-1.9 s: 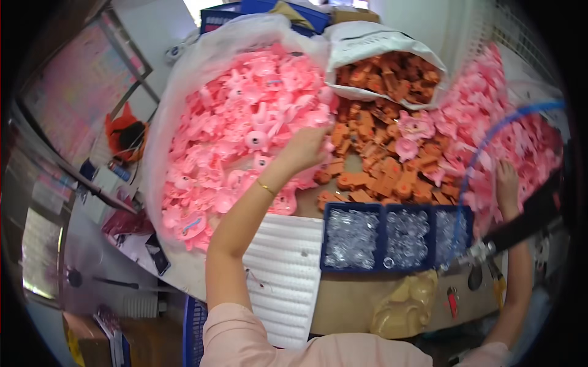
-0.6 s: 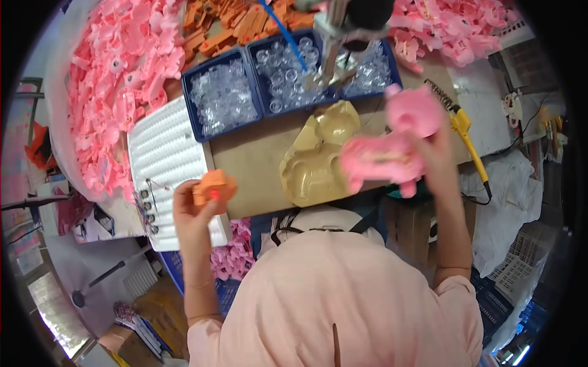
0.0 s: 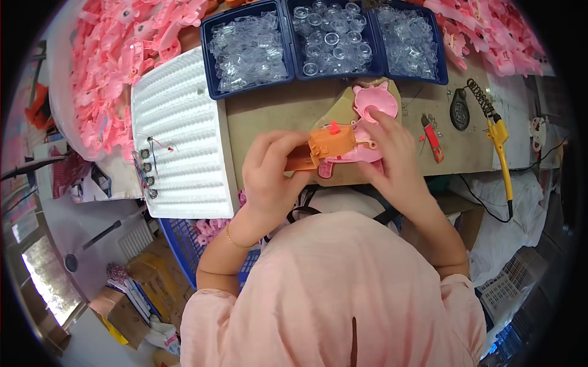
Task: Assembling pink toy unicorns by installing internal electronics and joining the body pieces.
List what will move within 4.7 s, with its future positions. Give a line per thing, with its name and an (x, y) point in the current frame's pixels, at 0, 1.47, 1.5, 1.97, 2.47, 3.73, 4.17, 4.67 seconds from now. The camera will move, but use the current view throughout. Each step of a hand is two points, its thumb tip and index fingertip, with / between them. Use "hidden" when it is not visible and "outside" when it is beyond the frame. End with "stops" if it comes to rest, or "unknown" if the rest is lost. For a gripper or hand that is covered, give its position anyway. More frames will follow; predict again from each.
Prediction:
orange gearbox module: (323, 147) (328, 145) (327, 144) (346, 140) (357, 184) (349, 148) stops
wire harness with circuit board, speaker and LEDs: (153, 191) (153, 191) (153, 191) (153, 191) (153, 191) (148, 189) (123, 227) (205, 178)
left hand: (312, 160)/(304, 134) (305, 143)/(307, 136) (309, 145)/(310, 138) (347, 166)/(335, 144) (333, 202)/(350, 167) (130, 184)/(132, 178) (102, 221)/(102, 211) (213, 175)/(212, 151)
right hand: (360, 167)/(362, 120) (369, 152)/(371, 130) (369, 153)/(371, 133) (370, 140)/(376, 137) (387, 191)/(386, 160) (257, 205)/(226, 193) (257, 199)/(225, 190) (301, 197)/(291, 153)

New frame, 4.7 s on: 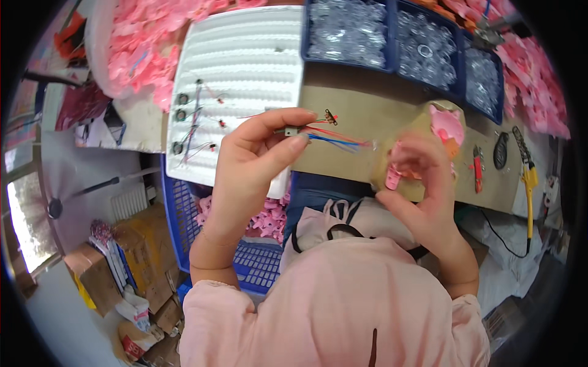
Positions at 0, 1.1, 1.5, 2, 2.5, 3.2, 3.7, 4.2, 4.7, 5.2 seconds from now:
wire harness with circuit board, speaker and LEDs: (308, 134) (397, 150) (391, 143) (398, 144) (398, 145) (394, 145) (396, 135) (390, 132) (376, 152) (395, 186)
left hand: (303, 137)/(306, 110) (382, 159)/(382, 150) (371, 142)/(376, 136) (384, 153)/(384, 136) (384, 153)/(385, 150) (377, 139)/(382, 139) (380, 144)/(376, 139) (373, 145)/(378, 137) (354, 150)/(349, 144) (338, 198)/(327, 205)
right hand: (382, 192)/(399, 140) (399, 155)/(405, 153) (421, 132)/(424, 124) (401, 152)/(406, 149) (398, 148)/(393, 139) (398, 145)/(395, 144) (393, 147)/(391, 135) (393, 133)/(389, 123) (390, 171)/(384, 157) (362, 169)/(355, 164)

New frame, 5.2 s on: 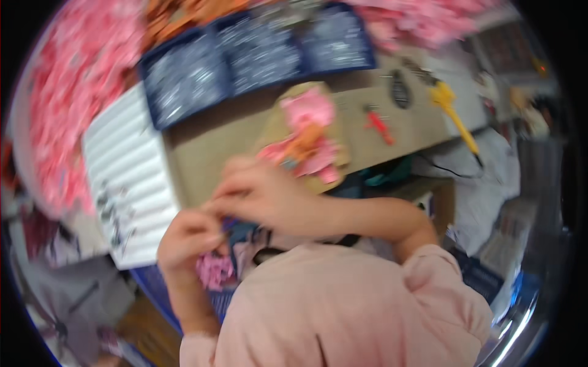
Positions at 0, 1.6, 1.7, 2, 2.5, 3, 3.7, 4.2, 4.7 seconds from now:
wire harness with circuit board, speaker and LEDs: (219, 220) (266, 170) (265, 170) (271, 169) (272, 181) (272, 181) (272, 181) (269, 183) (267, 185)
yellow soldering gun: (444, 96) (408, 181) (407, 189) (363, 223) (353, 220) (357, 224) (346, 223) (379, 204) (374, 195)
left hand: (212, 240)/(213, 248) (280, 184)/(278, 177) (281, 183)/(279, 177) (280, 178)/(278, 175) (282, 179)/(279, 175) (281, 178)/(280, 175) (280, 176)/(277, 175) (279, 181)/(278, 177) (285, 176)/(280, 175)
right hand: (217, 208)/(218, 204) (425, 212)/(444, 175) (418, 221)/(440, 188) (364, 262)/(381, 229) (356, 252)/(358, 217) (355, 256)/(352, 219) (350, 256)/(355, 232) (385, 240)/(397, 201) (391, 251)/(405, 199)

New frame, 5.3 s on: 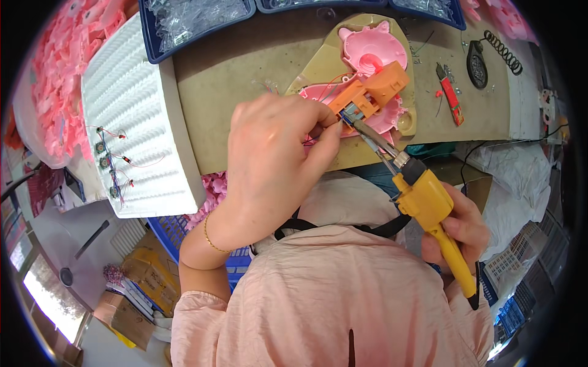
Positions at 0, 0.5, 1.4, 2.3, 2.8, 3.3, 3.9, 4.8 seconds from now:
orange gearbox module: (367, 96) (367, 96) (367, 96) (367, 96) (367, 96) (367, 93) (369, 93) (338, 91)
wire harness with circuit board, speaker and LEDs: (312, 138) (312, 137) (305, 119) (316, 142) (316, 142) (304, 113) (312, 132) (320, 115)
yellow soldering gun: (425, 198) (442, 201) (474, 191) (423, 207) (430, 210) (473, 175) (495, 159) (483, 150)
left hand: (329, 129)/(322, 129) (330, 130)/(323, 127) (322, 143)/(324, 141) (333, 142)/(329, 136) (333, 141)/(329, 137) (323, 143)/(346, 132) (327, 145)/(337, 103) (326, 117)/(333, 100)
right hand: (434, 238)/(434, 180) (422, 250)/(466, 214) (459, 247)/(493, 202) (409, 243)/(449, 225) (410, 242)/(451, 224) (468, 216)/(490, 182) (499, 186)/(507, 166) (491, 184)/(502, 156)

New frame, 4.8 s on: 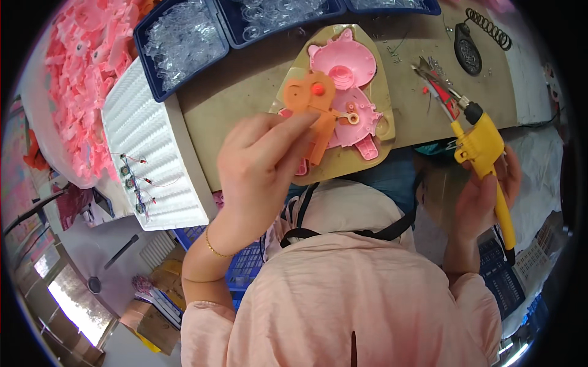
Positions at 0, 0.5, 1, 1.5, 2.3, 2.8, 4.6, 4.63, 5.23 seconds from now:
wire harness with circuit board, speaker and LEDs: (299, 133) (305, 133) (308, 134) (306, 136) (287, 146) (279, 148) (281, 111) (281, 111) (287, 115)
yellow soldering gun: (480, 142) (453, 177) (424, 192) (414, 198) (544, 142) (519, 70) stops
left hand: (302, 134)/(305, 118) (329, 135)/(327, 129) (326, 130)/(322, 128) (324, 132)/(320, 129) (306, 140)/(303, 135) (249, 141)/(243, 127) (284, 161)/(277, 141) (288, 163)/(281, 141) (288, 161)/(284, 135)
right hand: (493, 178)/(505, 145) (455, 234)/(481, 180) (415, 238)/(454, 206) (409, 242)/(419, 201) (539, 164)/(549, 143) (481, 98)/(478, 92) (311, 151)/(308, 144) (311, 152)/(308, 145) (313, 147)/(310, 139)

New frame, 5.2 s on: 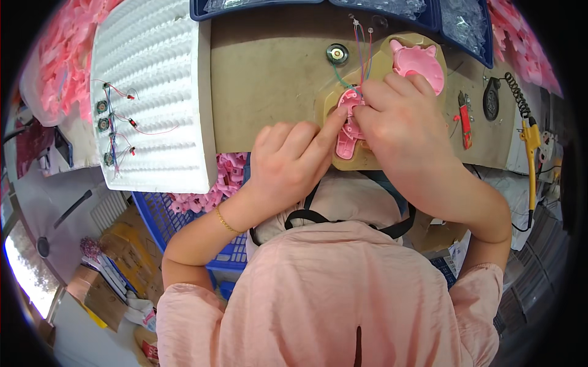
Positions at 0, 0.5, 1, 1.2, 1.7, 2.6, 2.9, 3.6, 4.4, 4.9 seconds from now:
orange gearbox module: (414, 111) (414, 111) (414, 111) (414, 111) (401, 132) (398, 139) (398, 139) (394, 145) (378, 163) (378, 163)
wire harness with circuit board, speaker and LEDs: (355, 94) (357, 95) (347, 94) (347, 91) (353, 97) (325, 81) (317, 79) (374, 73) (374, 96) (364, 92)
left hand: (322, 140)/(341, 112) (322, 152)/(345, 113) (321, 154)/(337, 115) (318, 155)/(334, 118) (366, 245)/(371, 211) (311, 85)/(310, 79) (307, 86)/(304, 78) (377, 80)/(367, 76) (366, 94)/(374, 75) (374, 91)/(368, 79)
right hand: (366, 135)/(367, 126) (375, 119)/(370, 101) (352, 114)/(339, 85) (352, 113)/(342, 85) (424, 123)/(424, 96) (337, 119)/(326, 87) (336, 116)/(332, 88) (414, 159)/(425, 148) (414, 137)/(418, 129) (409, 126)/(409, 121)

